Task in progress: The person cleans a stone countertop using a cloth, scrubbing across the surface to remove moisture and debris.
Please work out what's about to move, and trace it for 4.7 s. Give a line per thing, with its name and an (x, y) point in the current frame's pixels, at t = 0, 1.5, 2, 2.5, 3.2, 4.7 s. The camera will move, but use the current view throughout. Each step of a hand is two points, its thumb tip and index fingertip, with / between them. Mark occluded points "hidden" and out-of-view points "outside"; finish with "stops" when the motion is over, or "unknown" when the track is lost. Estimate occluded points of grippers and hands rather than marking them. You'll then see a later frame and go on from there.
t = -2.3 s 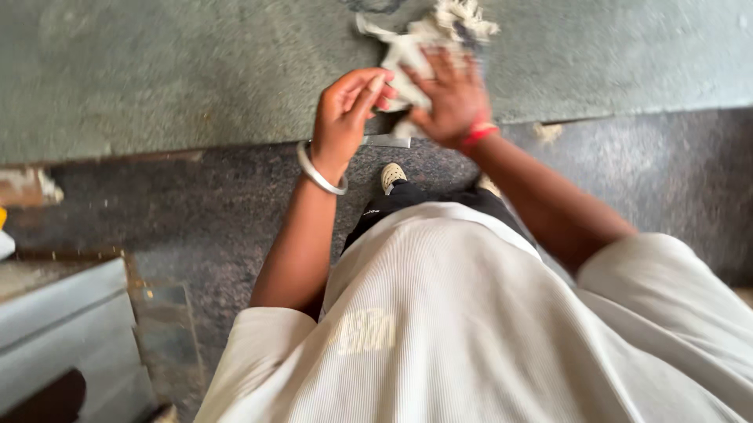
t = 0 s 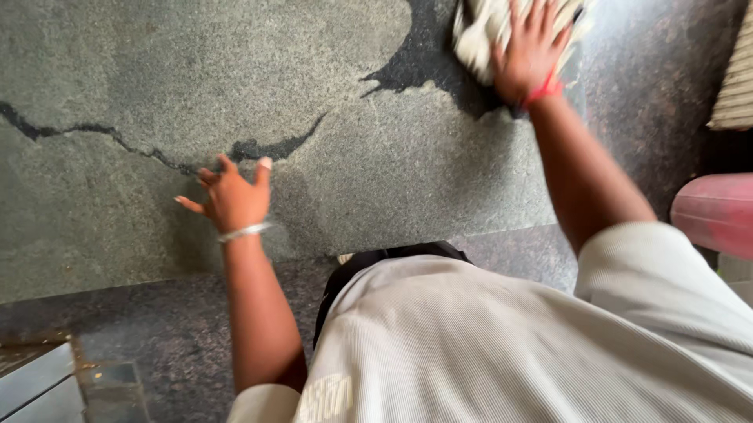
white fringed cleaning cloth: (515, 35) outside hidden hidden outside outside
left hand: (265, 161)/(215, 154) (257, 160)/(225, 171) (252, 158)/(208, 161) (251, 158)/(225, 167) (248, 156)/(223, 164) (230, 151)/(210, 162)
right hand: (485, 65)/(503, 17) outside unknown

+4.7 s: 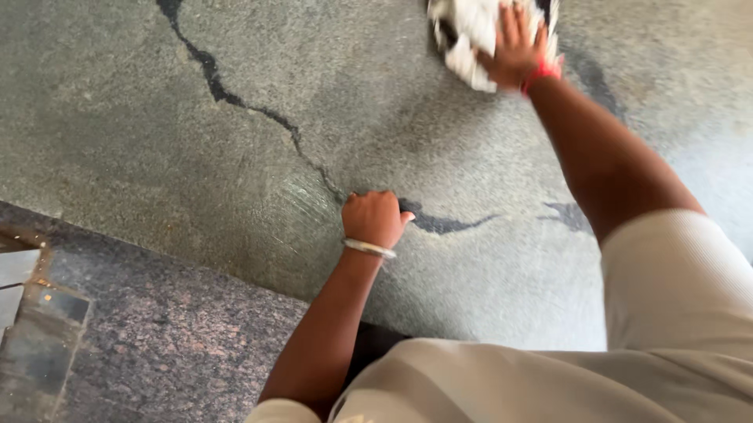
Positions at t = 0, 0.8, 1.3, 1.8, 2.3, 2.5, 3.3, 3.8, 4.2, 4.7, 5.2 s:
white fringed cleaning cloth: (487, 35) outside outside outside outside outside (625, 160) (469, 175) (435, 252) (375, 245) (330, 227)
left hand: (413, 217)/(386, 216) (413, 216)/(372, 186) (410, 220)/(372, 183) (406, 214)/(372, 196) (406, 221)/(382, 185) (406, 223)/(383, 184) (405, 220)/(390, 180) (386, 284)/(361, 257) (435, 317)/(409, 277) (245, 337)/(233, 309) (137, 333)/(133, 303)

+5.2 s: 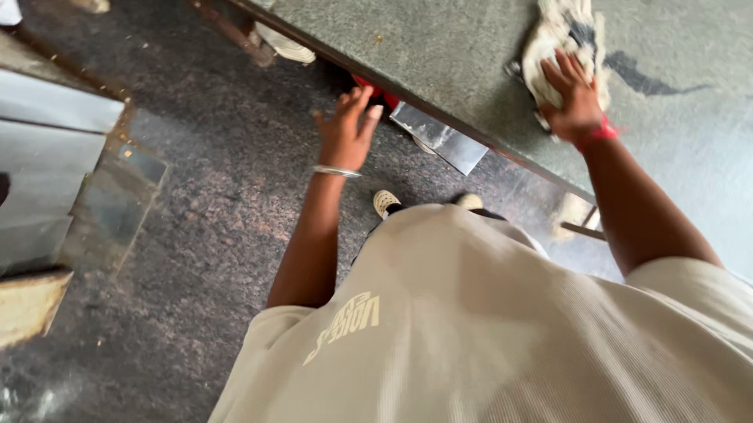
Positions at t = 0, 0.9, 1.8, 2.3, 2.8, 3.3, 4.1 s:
white fringed cleaning cloth: (565, 56) hidden outside (493, 36) (512, 38) (483, 59) (524, 95)
left hand: (376, 112)/(367, 88) (382, 38)/(369, 27) outside (301, 10)/(307, 4) outside outside outside
right hand: (538, 110)/(541, 62) (505, 3)/outside (354, 10)/outside (485, 26)/(497, 42) (527, 2)/(543, 18) (487, 42)/(500, 53) (516, 105)/(558, 84)

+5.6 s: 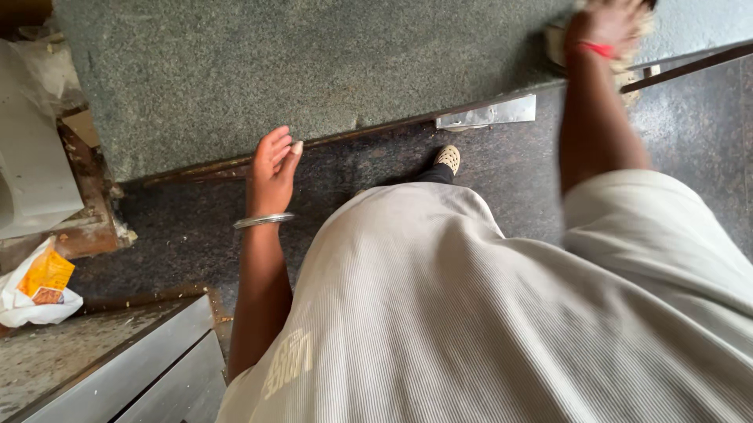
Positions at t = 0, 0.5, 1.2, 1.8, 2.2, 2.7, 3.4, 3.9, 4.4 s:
white fringed cleaning cloth: (594, 35) (439, 88) (709, 16) (506, 46) (454, 70) (338, 98) (188, 134) (98, 144) outside
left hand: (301, 145)/(287, 127) (350, 112)/(330, 94) (410, 65)/(392, 46) (360, 164)/(348, 159) (297, 235)/(293, 230) (261, 215)/(255, 212) (185, 221)/(183, 217) (61, 192)/(56, 189) (3, 183)/(9, 181)
right hand: outside (444, 137)/(416, 105) (662, 76)/(683, 11) (511, 118)/(477, 71) (448, 131)/(420, 83) (333, 153)/(302, 103) (212, 182)/(160, 162) (104, 175)/(65, 165) (59, 4)/outside

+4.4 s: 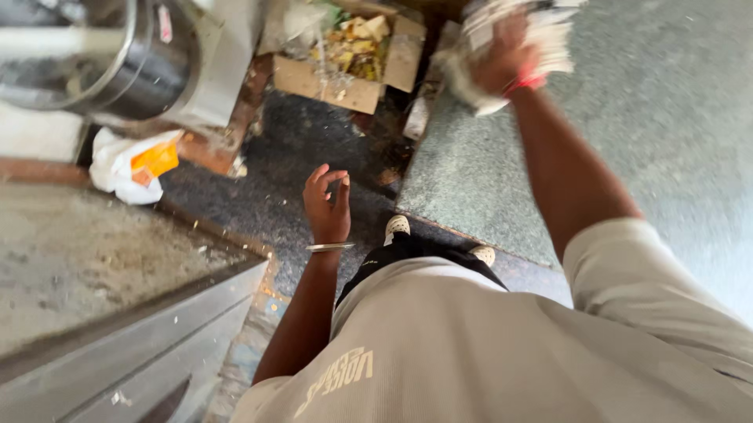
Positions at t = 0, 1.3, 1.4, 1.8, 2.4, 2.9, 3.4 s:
white fringed cleaning cloth: (508, 49) (599, 208) (670, 243) outside outside (701, 79) (508, 65)
left hand: (346, 180)/(343, 176) (417, 174)/(414, 169) (418, 175)/(415, 171) (465, 174)/(429, 160) (447, 170)/(404, 158) (456, 169)/(418, 143) (453, 168)/(427, 148)
right hand: (465, 60)/(476, 25) (575, 217)/(616, 192) (648, 235)/(711, 226) outside outside (667, 71)/(721, 40) (470, 81)/(483, 31)

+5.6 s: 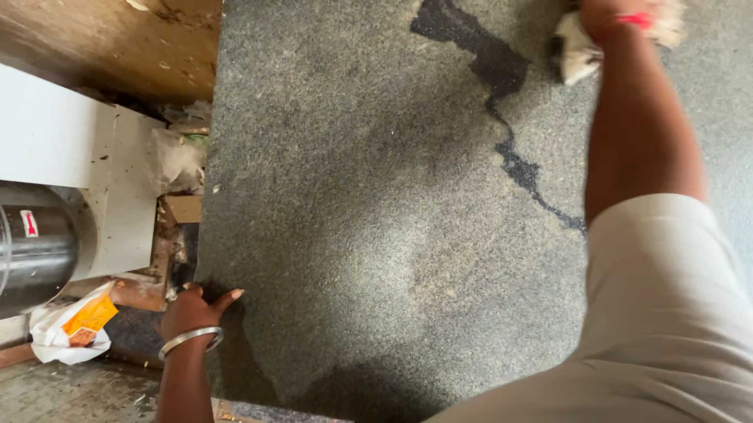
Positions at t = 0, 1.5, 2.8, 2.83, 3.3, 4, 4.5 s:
white fringed cleaning cloth: (612, 31) (319, 2) (232, 22) (231, 23) (249, 207) (298, 220) (695, 201)
left hand: (242, 293)/(200, 299) (226, 295)/(181, 278) (216, 298)/(182, 277) (217, 298)/(183, 277) (220, 298)/(192, 300) (228, 300)/(193, 299) (228, 297)/(191, 308)
right hand: outside/(580, 7) (290, 33)/(288, 17) (228, 16)/(208, 14) (228, 16)/(208, 14) (262, 208)/(245, 189) (320, 257)/(311, 230) (675, 204)/(695, 188)

